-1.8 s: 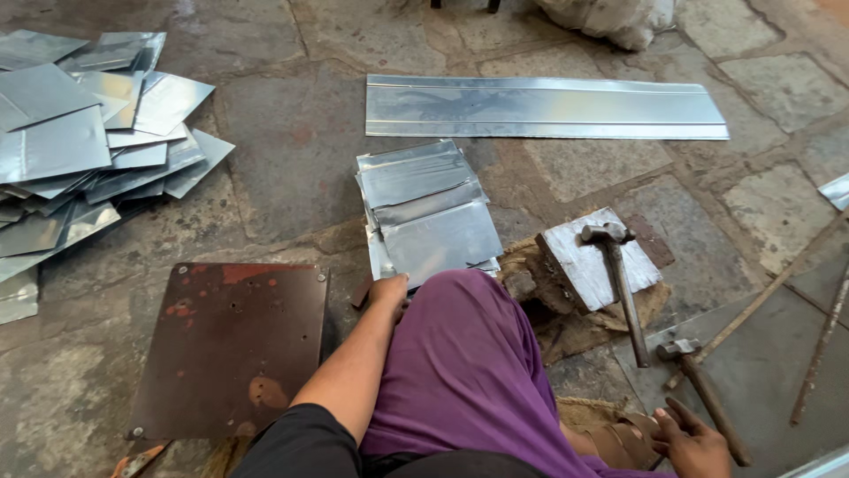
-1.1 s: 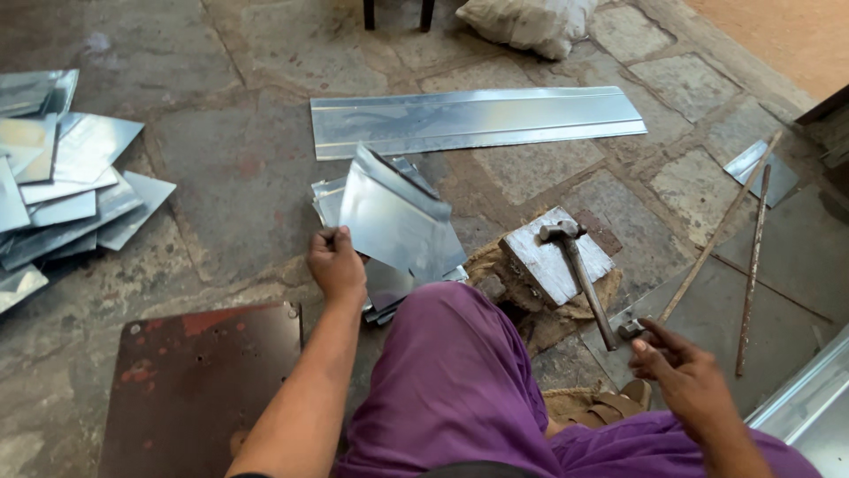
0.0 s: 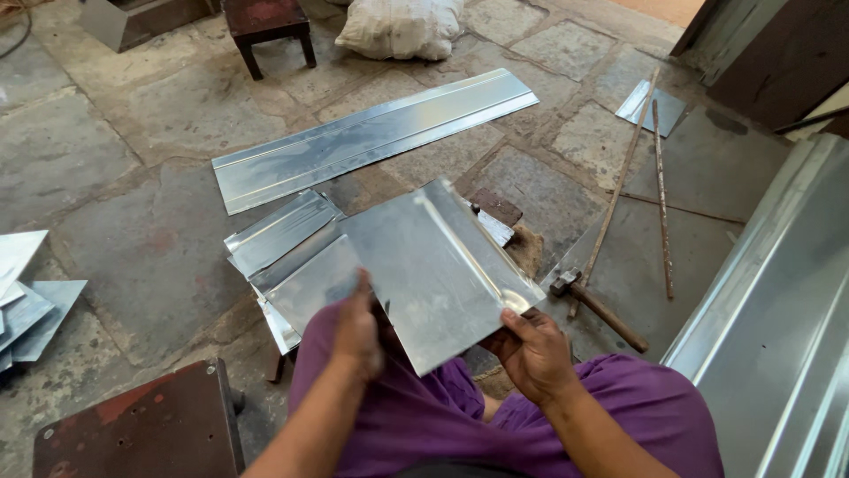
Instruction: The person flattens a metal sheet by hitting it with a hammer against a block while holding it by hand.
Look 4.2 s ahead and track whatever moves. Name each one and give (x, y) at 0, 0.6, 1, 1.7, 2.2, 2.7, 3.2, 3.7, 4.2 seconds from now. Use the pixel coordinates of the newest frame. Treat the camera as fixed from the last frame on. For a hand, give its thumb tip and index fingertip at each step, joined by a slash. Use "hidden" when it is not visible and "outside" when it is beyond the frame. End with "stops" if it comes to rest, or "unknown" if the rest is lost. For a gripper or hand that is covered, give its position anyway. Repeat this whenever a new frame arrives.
small ridged metal sheet: (438, 275) (396, 263) (418, 263) (431, 257) (429, 255) stops
ball-peen hammer: (461, 243) (490, 250) (540, 216) (695, 201) (595, 101) (524, 192) (523, 213) (661, 143) (590, 115)
left hand: (362, 275)/(393, 269) (371, 272)/(362, 270) (391, 270)/(373, 259) (403, 266)/(389, 255) (401, 266)/(384, 247) (401, 265)/(379, 237) (403, 264)/(380, 238) (400, 261)/(379, 238) (396, 260)/(380, 239)
right hand: (508, 309)/(491, 304) (497, 288)/(500, 282) (541, 279)/(534, 265) (611, 209)/(609, 209) (568, 182)/(575, 172) (527, 231)/(542, 209) (522, 246)/(528, 239) (600, 200)/(602, 200) (579, 194)/(591, 178)

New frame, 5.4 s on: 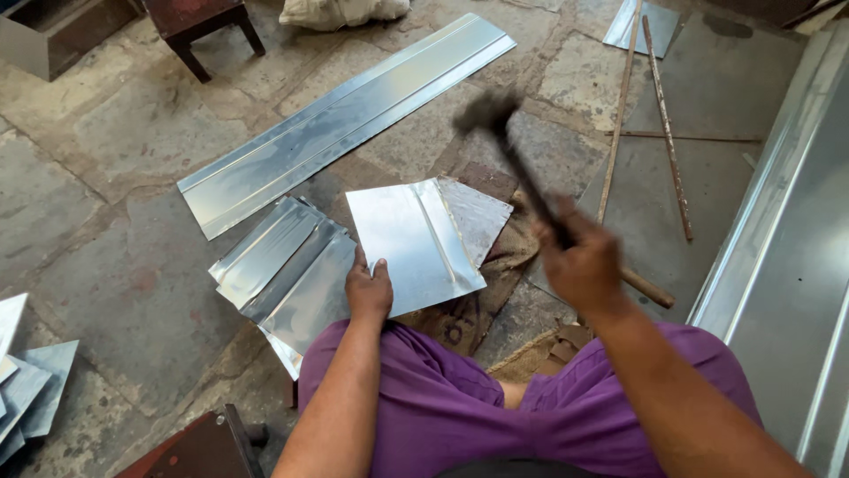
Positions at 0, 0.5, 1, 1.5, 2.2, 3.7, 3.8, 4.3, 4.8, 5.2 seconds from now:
small ridged metal sheet: (413, 247) (416, 242) (407, 240) (403, 242) (407, 239) (433, 255) (432, 255) (429, 233) (447, 233) (424, 237)
ball-peen hammer: (523, 173) (507, 241) (538, 228) (722, 151) (630, 209) (508, 201) (513, 208) (602, 230) (637, 227) (614, 230)
left hand: (383, 260)/(361, 241) (382, 257)/(360, 238) (378, 259)/(354, 242) (374, 257)/(354, 241) (388, 252)/(368, 244) (402, 267)/(383, 251) (400, 264)/(390, 259) (394, 243)/(393, 246) (401, 216)/(406, 206) (400, 252)/(372, 263)
right hand: (536, 224)/(547, 192) (519, 275)/(524, 250) (536, 268)/(538, 254) (625, 228)/(639, 204) (584, 269)/(584, 261) (501, 219)/(512, 206) (515, 222)/(522, 210) (580, 250)/(582, 261) (614, 235)/(612, 251) (594, 241)/(592, 252)

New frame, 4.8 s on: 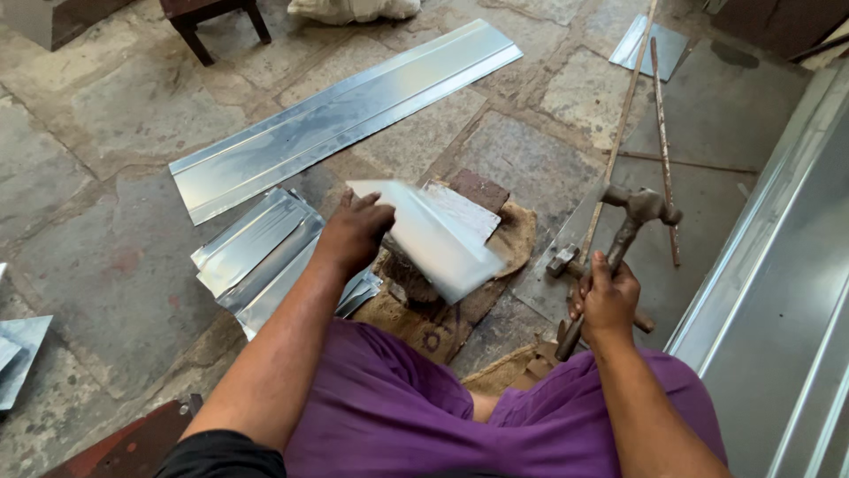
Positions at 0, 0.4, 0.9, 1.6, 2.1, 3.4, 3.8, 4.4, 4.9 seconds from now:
small ridged metal sheet: (431, 236) (411, 239) (414, 253) (419, 254) (416, 263) stops
ball-peen hammer: (620, 247) (597, 247) (719, 221) (567, 119) (504, 211) (519, 197) (566, 202) (644, 184) (652, 133)
left hand: (386, 215)/(393, 206) (385, 251)/(357, 260) (391, 254)/(358, 242) (394, 254)/(363, 253) (393, 257)/(364, 251) stops
right hand: (596, 253)/(593, 269) (576, 257)/(574, 268) (632, 209)/(641, 195) (554, 170)/(555, 174) (507, 236)/(520, 216) (517, 228)/(530, 222) (528, 227)/(534, 227) (596, 209)/(588, 216) (613, 182)/(612, 167)

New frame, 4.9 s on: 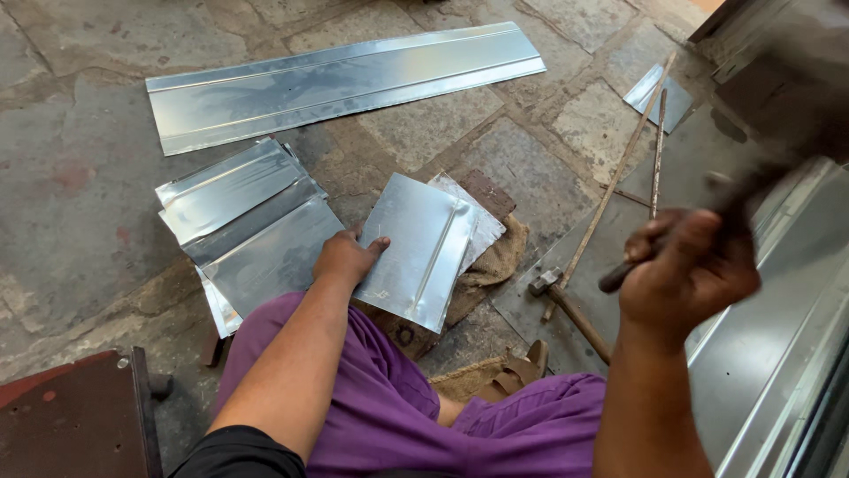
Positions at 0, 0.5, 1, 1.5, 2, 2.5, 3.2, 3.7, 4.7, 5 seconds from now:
small ridged metal sheet: (413, 251) (412, 248) (408, 247) (410, 243) (409, 243) (406, 241) (406, 237) (406, 239) (407, 234) (404, 230)
ball-peen hammer: (743, 193) (621, 181) (522, 241) (618, 233) (724, 202) (634, 162) (715, 163) (548, 203) (636, 244) (543, 198)
left hand: (389, 242)/(362, 223) (389, 237)/(358, 221) (383, 236)/(354, 222) (385, 232)/(357, 216) (384, 230)/(355, 216) (377, 230)/(358, 216) (375, 228)/(350, 212) (375, 229)/(351, 212) (370, 225)/(354, 216) (366, 224)/(352, 213)
right hand: (690, 232)/(680, 214) (600, 222)/(596, 226) (517, 265)/(528, 254) (596, 236)/(575, 235) (676, 236)/(658, 213) (617, 199)/(601, 207) (670, 206)/(651, 195) (546, 229)/(545, 222) (604, 262)/(587, 245) (541, 233)/(546, 218)

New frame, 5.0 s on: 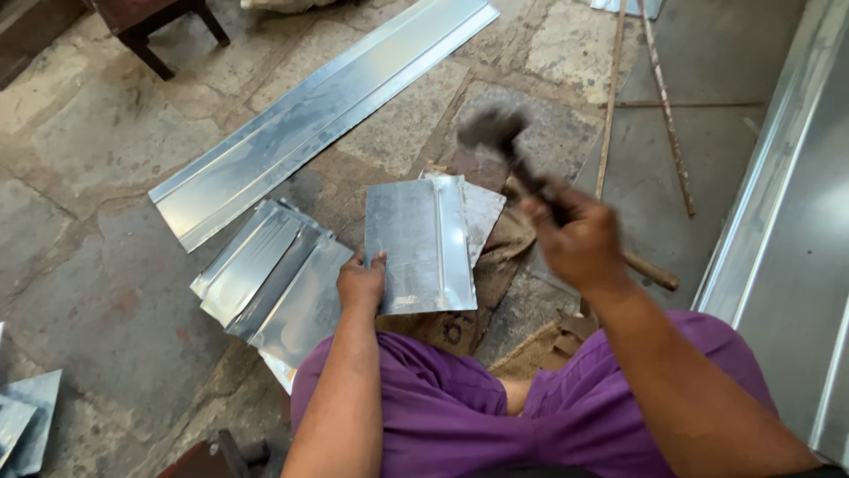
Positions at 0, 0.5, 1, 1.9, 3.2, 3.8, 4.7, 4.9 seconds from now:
ball-peen hammer: (521, 173) (496, 243) (587, 207) (516, 204) (505, 196) (508, 210) (670, 120) (494, 242)
right hand: (530, 208)/(534, 189) (497, 259)/(506, 244) (570, 225)/(556, 228) (522, 227)/(522, 220) (521, 225)/(525, 204) (515, 242)/(519, 228) (616, 203)/(620, 163) (493, 264)/(493, 247)

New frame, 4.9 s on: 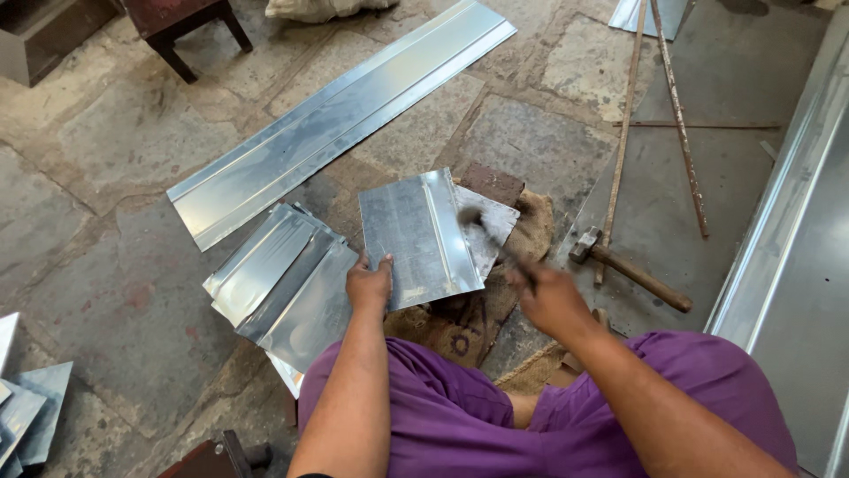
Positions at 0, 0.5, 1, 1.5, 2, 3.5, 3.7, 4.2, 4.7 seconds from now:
ball-peen hammer: (501, 248) (598, 190) (635, 126) (571, 181) (493, 249) (588, 141) (658, 192) (687, 130) (578, 155)
right hand: (500, 270)/(500, 253) (560, 233)/(565, 208) (599, 208)/(595, 175) (560, 233)/(557, 217) (497, 252)/(503, 232) (566, 181)/(576, 176) (602, 219)/(602, 215) (631, 192)/(641, 173) (556, 189)/(572, 179)

